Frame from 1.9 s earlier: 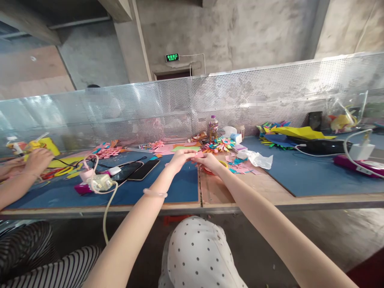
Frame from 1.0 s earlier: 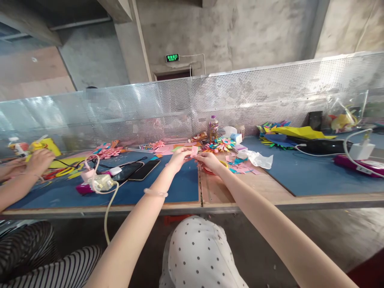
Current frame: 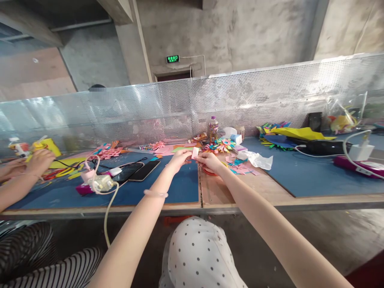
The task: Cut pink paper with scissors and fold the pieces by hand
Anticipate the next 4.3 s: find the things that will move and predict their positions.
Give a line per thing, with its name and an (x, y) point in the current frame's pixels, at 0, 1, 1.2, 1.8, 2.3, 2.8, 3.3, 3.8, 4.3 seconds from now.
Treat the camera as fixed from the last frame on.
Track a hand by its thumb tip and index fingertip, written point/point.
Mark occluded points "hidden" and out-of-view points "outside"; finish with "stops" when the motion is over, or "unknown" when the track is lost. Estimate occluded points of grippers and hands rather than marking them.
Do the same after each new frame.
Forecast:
right hand: (194, 158)/(197, 162) (199, 157)/(197, 158) (199, 156)/(197, 157) (197, 158)/(195, 162) (196, 160)/(191, 153) (197, 160)/(191, 154) (195, 157)/(196, 161) (195, 156)/(195, 160) (198, 156)/(196, 158)

